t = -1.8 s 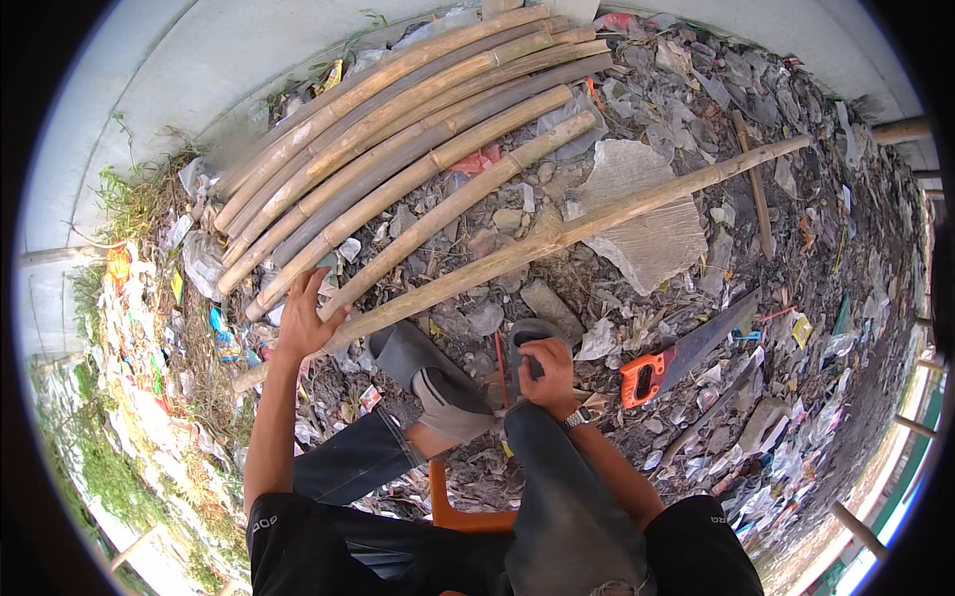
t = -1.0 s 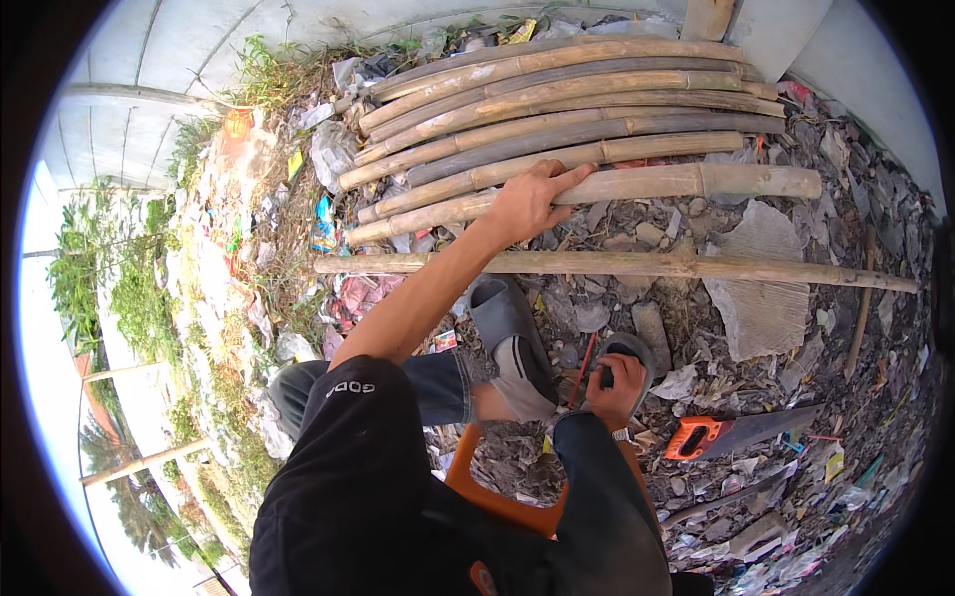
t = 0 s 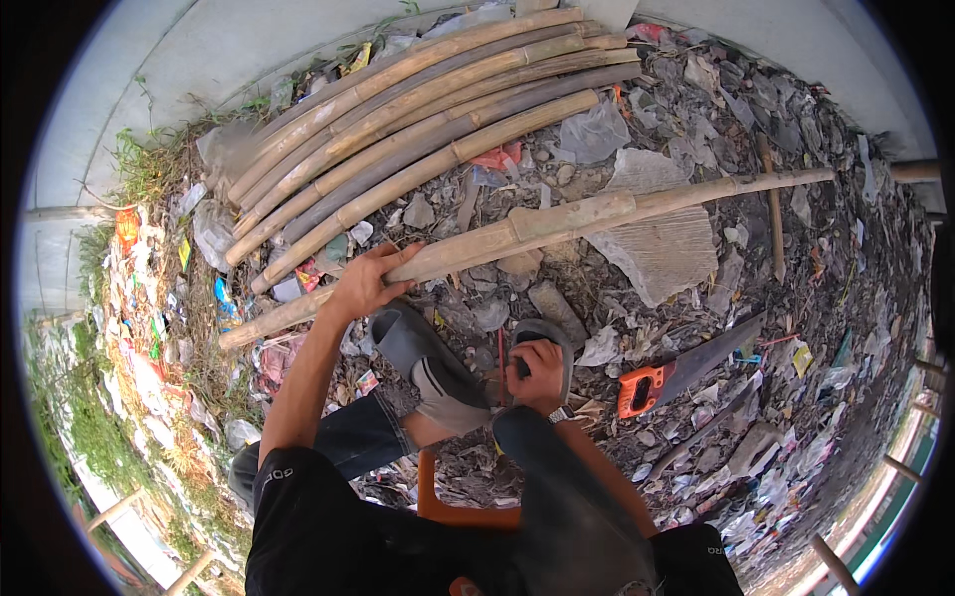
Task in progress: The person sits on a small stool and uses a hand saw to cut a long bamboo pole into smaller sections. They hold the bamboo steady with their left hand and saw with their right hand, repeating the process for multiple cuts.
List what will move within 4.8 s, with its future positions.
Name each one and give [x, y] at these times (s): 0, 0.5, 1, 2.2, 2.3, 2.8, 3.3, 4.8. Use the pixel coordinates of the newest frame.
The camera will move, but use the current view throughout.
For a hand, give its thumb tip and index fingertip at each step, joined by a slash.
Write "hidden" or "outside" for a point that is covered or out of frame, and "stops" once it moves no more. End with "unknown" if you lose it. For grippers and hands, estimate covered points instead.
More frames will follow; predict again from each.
long bamboo pole: [507, 249] [507, 249] [507, 249] [552, 229] [537, 233] [497, 223] [497, 223] [514, 231]
short bamboo section: [433, 261] [447, 250] [446, 246] [432, 186] stops
hand saw with orange handle: [683, 371] [683, 371] [683, 371] [687, 372] [685, 373] [686, 364] hidden [547, 321]
left hand: [411, 286]/[422, 240] [408, 279]/[422, 236] [406, 277]/[419, 236] [560, 248]/[549, 218] [524, 264]/[514, 231] [515, 314]/[492, 277] unknown
right hand: [515, 362]/[516, 356] [511, 361]/[514, 358] [509, 362]/[513, 358] [615, 409]/[636, 394] [620, 414]/[639, 399] [618, 389]/[642, 376] [649, 411]/[669, 405] [565, 404]/[575, 405]

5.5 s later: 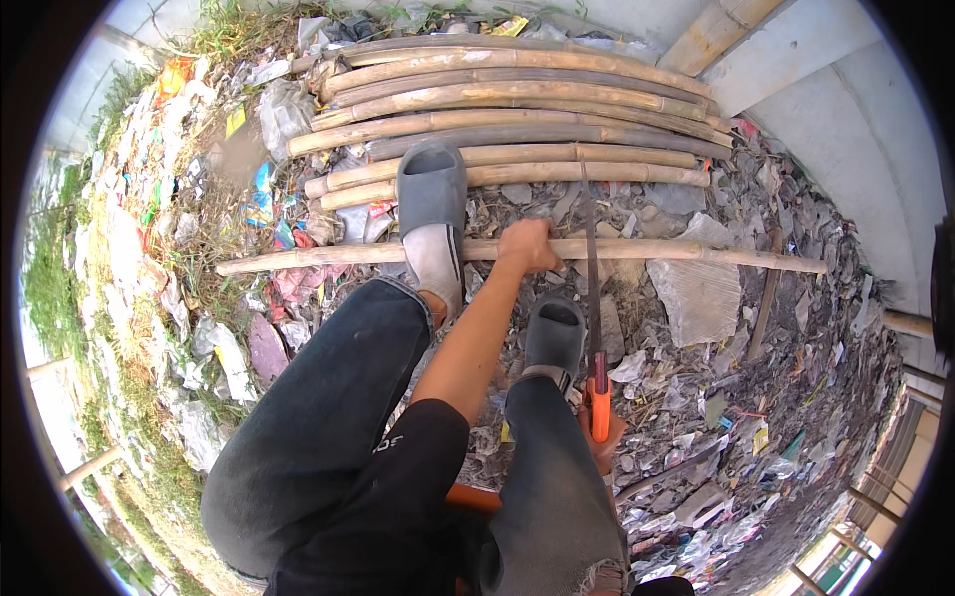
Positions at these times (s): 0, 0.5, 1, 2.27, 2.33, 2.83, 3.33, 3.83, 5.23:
long bamboo pole: [564, 249] [561, 248] [556, 250] [536, 255] [529, 253] [532, 251] [527, 253] [530, 253] [542, 249]
hand saw with orange handle: [595, 320] [592, 314] [590, 324] [579, 257] [573, 276] [576, 274] [575, 287] [575, 296] [574, 306]
left hand: [557, 252]/[550, 228] [551, 264]/[545, 241] [546, 258]/[530, 246] [538, 259]/[528, 251] [533, 258]/[522, 250] [537, 262]/[523, 246] [516, 266]/[506, 248] [518, 258]/[509, 244] [513, 255]/[510, 244]
right hand: [582, 407]/[585, 417] [579, 407]/[583, 418] [578, 409]/[583, 420] [567, 350]/[570, 357] [564, 371]/[567, 378] [566, 365]/[570, 369] [565, 373]/[569, 382] [565, 386]/[568, 393] [566, 399]/[569, 404]

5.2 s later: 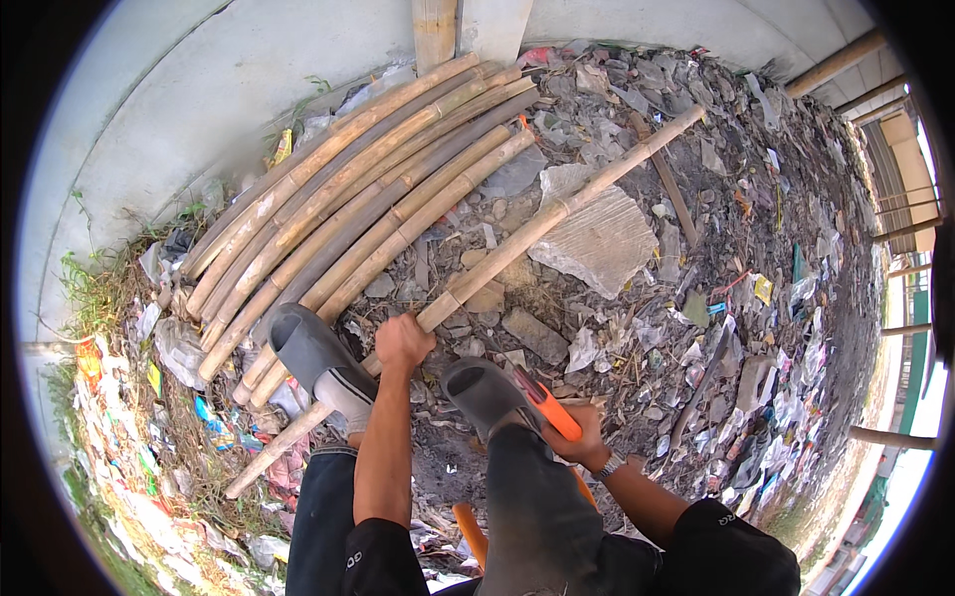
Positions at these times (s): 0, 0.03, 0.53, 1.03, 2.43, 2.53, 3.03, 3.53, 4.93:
hand saw with orange handle: [492, 346] [514, 367] [511, 369] [524, 381] [528, 376] [532, 382] [483, 322] [470, 310] [565, 327]
left hand: [421, 334]/[414, 325] [422, 333]/[415, 324] [424, 329]/[414, 324] [426, 329]/[417, 325] [425, 329]/[417, 323] [422, 329]/[414, 321] [425, 331]/[415, 324] [429, 330]/[421, 323] [454, 332]/[437, 321]
right hand: [542, 425]/[548, 426] [557, 441]/[564, 443] [555, 450]/[560, 449] [567, 457]/[572, 457] [565, 449]/[573, 452] [571, 452]/[578, 455] [539, 421]/[551, 425] [526, 390]/[537, 394] [592, 415]/[598, 415]

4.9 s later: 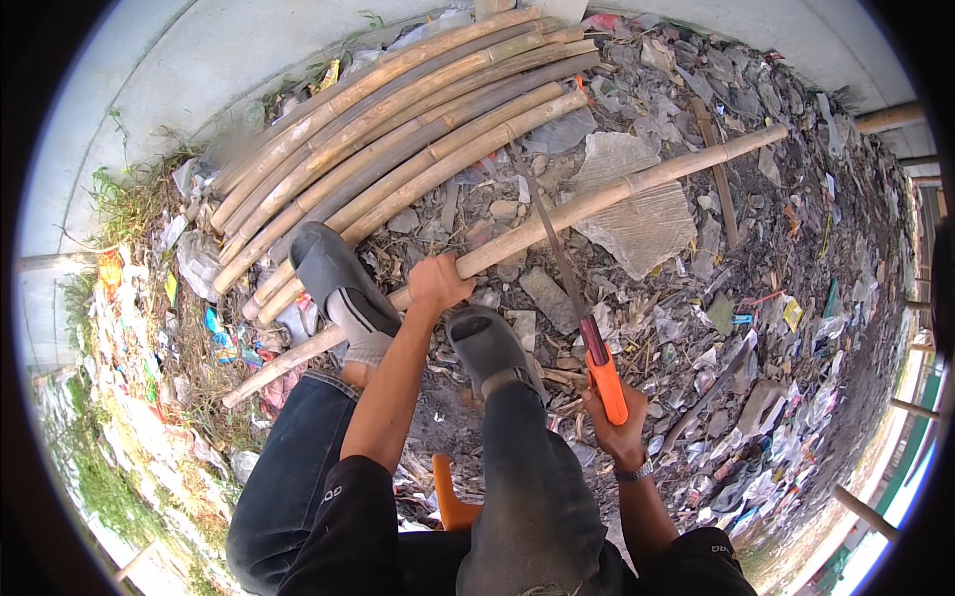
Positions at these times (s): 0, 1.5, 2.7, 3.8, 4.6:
hand saw with orange handle: [576, 295] [573, 302] [560, 362] [544, 314] [564, 380]
right hand: [584, 394]/[591, 395] [583, 415]/[596, 423] [582, 457]/[594, 461] [566, 406]/[579, 413] [572, 455]/[580, 457]

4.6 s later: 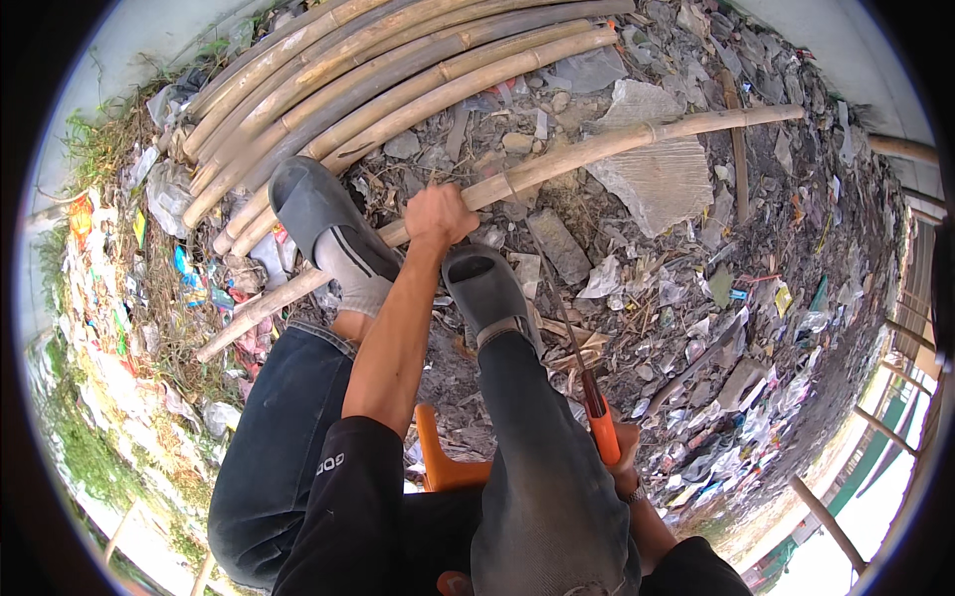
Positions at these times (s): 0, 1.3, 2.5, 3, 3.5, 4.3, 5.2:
hand saw with orange handle: [573, 340] [573, 276] [588, 237] [545, 275] [512, 213] [588, 259] [561, 278]
right hand: [577, 421]/[584, 423] [588, 387]/[602, 398] [604, 381]/[623, 393] [565, 378]/[577, 384] [523, 315]/[532, 320] [613, 413]/[632, 420] [582, 360]/[592, 368]

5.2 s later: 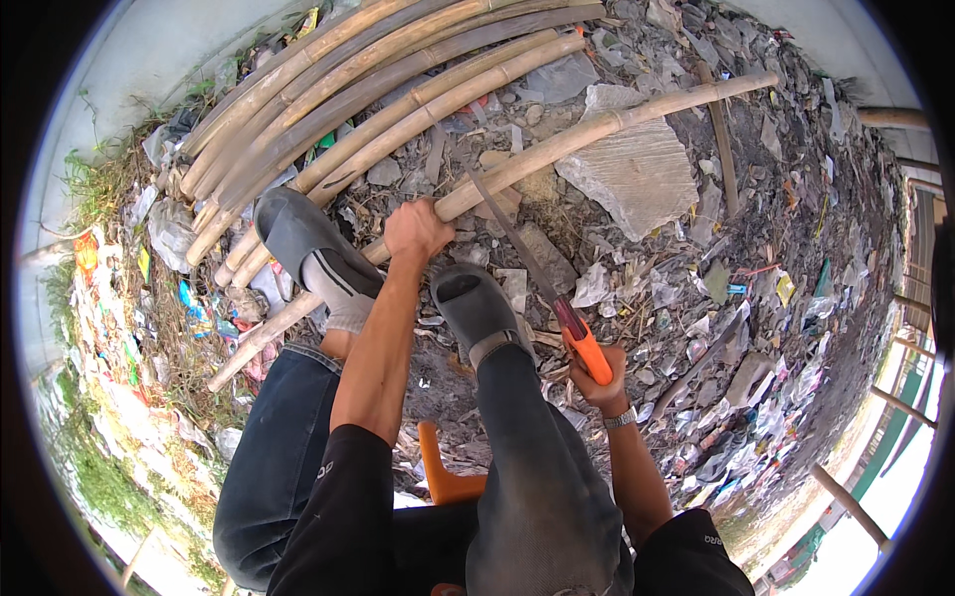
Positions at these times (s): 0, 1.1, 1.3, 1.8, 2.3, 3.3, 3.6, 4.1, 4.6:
long bamboo pole: [475, 192] [471, 192] [480, 206] [521, 217] [526, 216] [529, 228] stops
hand saw with orange handle: [546, 283] [542, 290] [553, 317] [582, 320] [586, 335] [578, 264] [604, 275] [586, 337] [578, 316]
left hand: [441, 222]/[431, 212] [441, 224]/[433, 214] [448, 235]/[442, 225] [488, 240]/[483, 228] [492, 239]/[482, 231] [502, 250]/[490, 236] [502, 248]/[487, 233] [502, 246]/[484, 234] [496, 244]/[482, 234]
right hand: [571, 364]/[582, 371] [567, 386]/[576, 392] [578, 420]/[589, 424] [590, 423]/[600, 429] [597, 427]/[608, 437] [597, 364]/[607, 366] [617, 403]/[628, 408] [597, 430]/[608, 436] [587, 413]/[593, 414]

